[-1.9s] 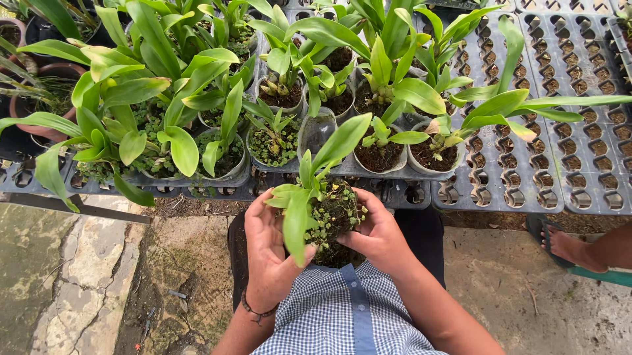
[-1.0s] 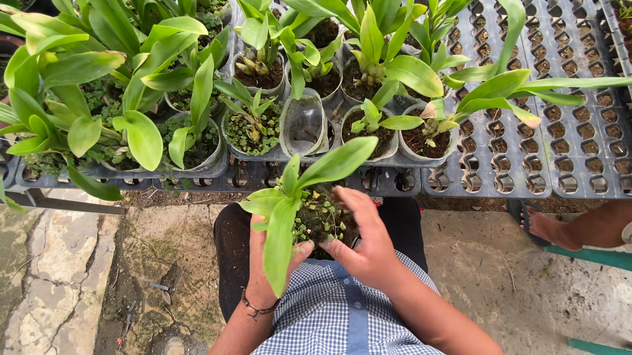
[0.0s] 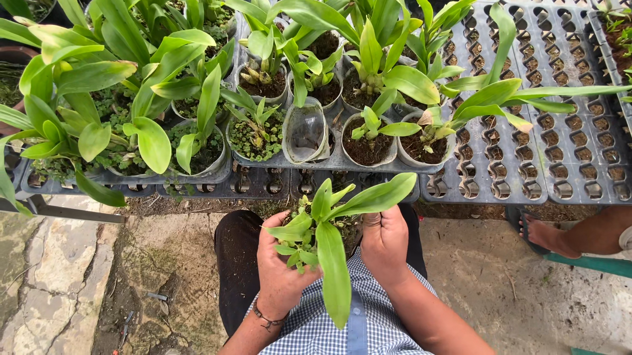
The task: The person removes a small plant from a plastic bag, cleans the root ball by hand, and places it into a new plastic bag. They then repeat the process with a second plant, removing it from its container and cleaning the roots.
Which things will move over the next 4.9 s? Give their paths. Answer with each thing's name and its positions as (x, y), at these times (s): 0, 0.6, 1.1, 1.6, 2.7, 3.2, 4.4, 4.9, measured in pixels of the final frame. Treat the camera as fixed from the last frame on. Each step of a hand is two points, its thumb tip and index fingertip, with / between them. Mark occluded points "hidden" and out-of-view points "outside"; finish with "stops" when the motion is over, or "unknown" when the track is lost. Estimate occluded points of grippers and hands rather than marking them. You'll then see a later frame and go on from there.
small green plant with root ball: (324, 223) (289, 220) (307, 221) (324, 233) (319, 225) (317, 228) (308, 229) (315, 228)
left hand: (326, 262)/(290, 216) (287, 267)/(297, 265) (310, 260)/(274, 222) (315, 259)/(291, 225) (315, 261)/(282, 221) (311, 258)/(282, 223) (302, 263)/(282, 229) (295, 247)/(282, 228)
right hand: (370, 209)/(364, 208) (369, 208)/(368, 202) (348, 242)/(345, 220) (337, 235)/(332, 235) (355, 227)/(350, 235) (340, 241)/(340, 234) (358, 228)/(353, 219) (332, 248)/(343, 229)

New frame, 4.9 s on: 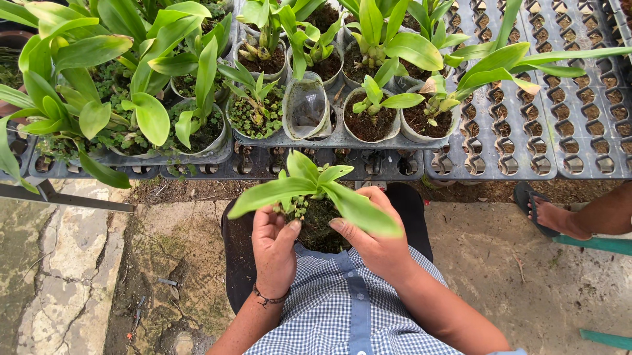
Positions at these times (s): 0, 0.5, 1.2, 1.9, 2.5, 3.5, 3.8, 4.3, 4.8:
small green plant with root ball: (316, 203) (309, 216) (303, 204) (310, 217) (301, 213) (302, 219) (302, 220) (312, 225) (305, 225)
left hand: (297, 223)/(284, 204) (311, 227)/(297, 203) (293, 227)/(290, 201) (301, 227)/(286, 202) (294, 229)/(289, 235) (296, 233)/(288, 244) (294, 232)/(297, 234) (296, 235)/(304, 204) (300, 234)/(289, 250)
right hand: (334, 221)/(344, 202) (330, 223)/(330, 210) (369, 201)/(367, 197) (352, 203)/(348, 205) (338, 222)/(332, 209) (351, 214)/(341, 199) (344, 213)/(342, 210) (371, 197)/(370, 197) (344, 216)/(338, 210)

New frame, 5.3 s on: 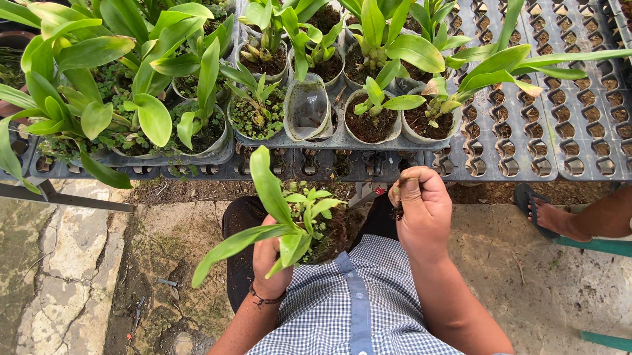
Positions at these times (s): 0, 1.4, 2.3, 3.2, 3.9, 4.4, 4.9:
small green plant with root ball: (300, 229) (313, 216) (301, 207) (271, 203) (305, 202) (312, 200) (305, 208)
left hand: (296, 237)/(289, 249) (285, 230)/(281, 201) (308, 231)/(286, 193) (275, 223)/(249, 193) (295, 223)/(274, 195) (332, 252)/(303, 204) (309, 238)/(289, 210)
right hand: (409, 178)/(405, 179) (367, 202)/(362, 204) (325, 226)/(325, 226) (338, 218)/(335, 229) (332, 221)/(335, 217) (343, 231)/(347, 225) (383, 209)/(378, 207)

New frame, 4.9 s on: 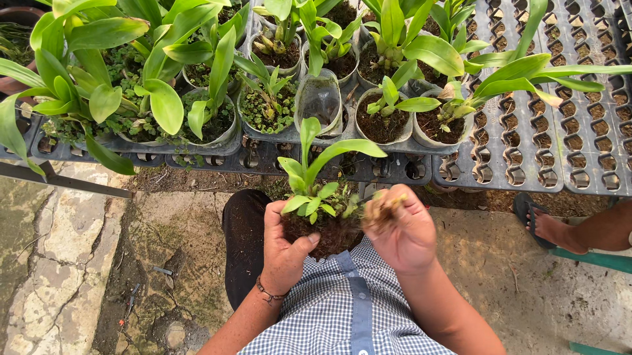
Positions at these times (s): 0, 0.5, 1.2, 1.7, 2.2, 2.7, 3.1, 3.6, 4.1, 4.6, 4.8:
small green plant with root ball: (312, 205) (299, 203) (283, 203) (299, 206) (284, 201) (294, 203) (287, 203) (308, 207) (303, 201) (317, 204) (318, 207)
left hand: (314, 235)/(296, 207) (310, 238)/(282, 211) (288, 239)/(260, 206) (308, 244)/(279, 208) (294, 240)/(265, 205) (303, 244)/(276, 206) (290, 246)/(268, 203) (306, 251)/(287, 209) (306, 243)/(280, 204) (317, 240)/(297, 207) (312, 242)/(296, 208)
right hand: (394, 211)/(388, 209) (369, 216)/(379, 216) (368, 213)/(350, 203) (345, 226)/(338, 213) (354, 239)/(339, 201) (344, 213)/(353, 222) (347, 215)/(341, 208) (347, 213)/(345, 203) (355, 205)/(352, 192) (339, 216)/(341, 217) (362, 199)/(354, 198)

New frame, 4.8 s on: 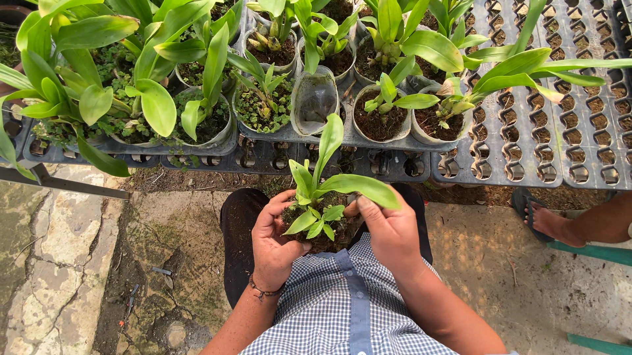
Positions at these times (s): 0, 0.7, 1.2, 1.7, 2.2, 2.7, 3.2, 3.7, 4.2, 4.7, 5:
small green plant with root ball: (316, 207) (320, 209) (322, 211) (317, 206) (319, 208) (306, 209) (320, 212) (323, 195) (322, 198) (318, 197) (327, 199)
left hand: (311, 243)/(293, 208) (311, 243)/(298, 208) (312, 244)/(301, 206) (301, 243)/(291, 206) (307, 243)/(294, 206) (288, 245)/(281, 206) (305, 251)/(297, 205) (329, 231)/(300, 194) (332, 233)/(304, 197) (323, 230)/(297, 200) (329, 233)/(303, 204)
right hand: (360, 198)/(353, 197) (352, 203)/(347, 200) (341, 231)/(333, 222) (365, 200)/(357, 205) (339, 217)/(342, 211) (359, 203)/(352, 195) (354, 209)/(349, 209) (338, 225)/(338, 205) (354, 211)/(355, 208) (378, 199)/(367, 171) (343, 213)/(339, 208)

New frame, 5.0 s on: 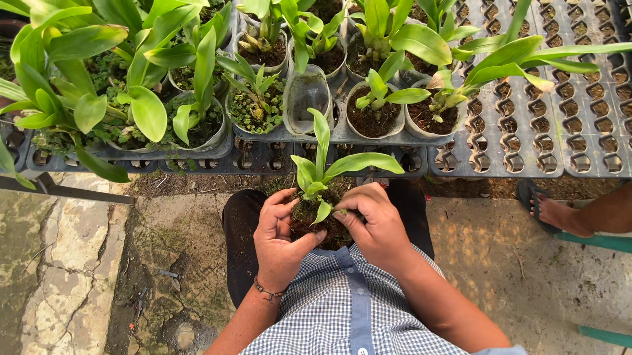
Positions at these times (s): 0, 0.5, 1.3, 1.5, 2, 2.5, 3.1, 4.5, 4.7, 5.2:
left hand: (325, 231)/(299, 202) (319, 231)/(297, 204) (316, 231)/(294, 207) (320, 232)/(297, 207) (320, 233)/(297, 205) (324, 230)/(298, 200) (316, 221)/(303, 193) (310, 226)/(294, 200) (310, 225)/(297, 199) (303, 221)/(291, 199)
right hand: (338, 211)/(334, 205) (361, 200)/(350, 205) (354, 201)/(346, 206) (334, 214)/(334, 212) (361, 193)/(352, 186) (348, 208)/(345, 194) (353, 209)/(352, 196) (335, 211)/(335, 212) (337, 208)/(337, 210) (350, 207)/(345, 205)

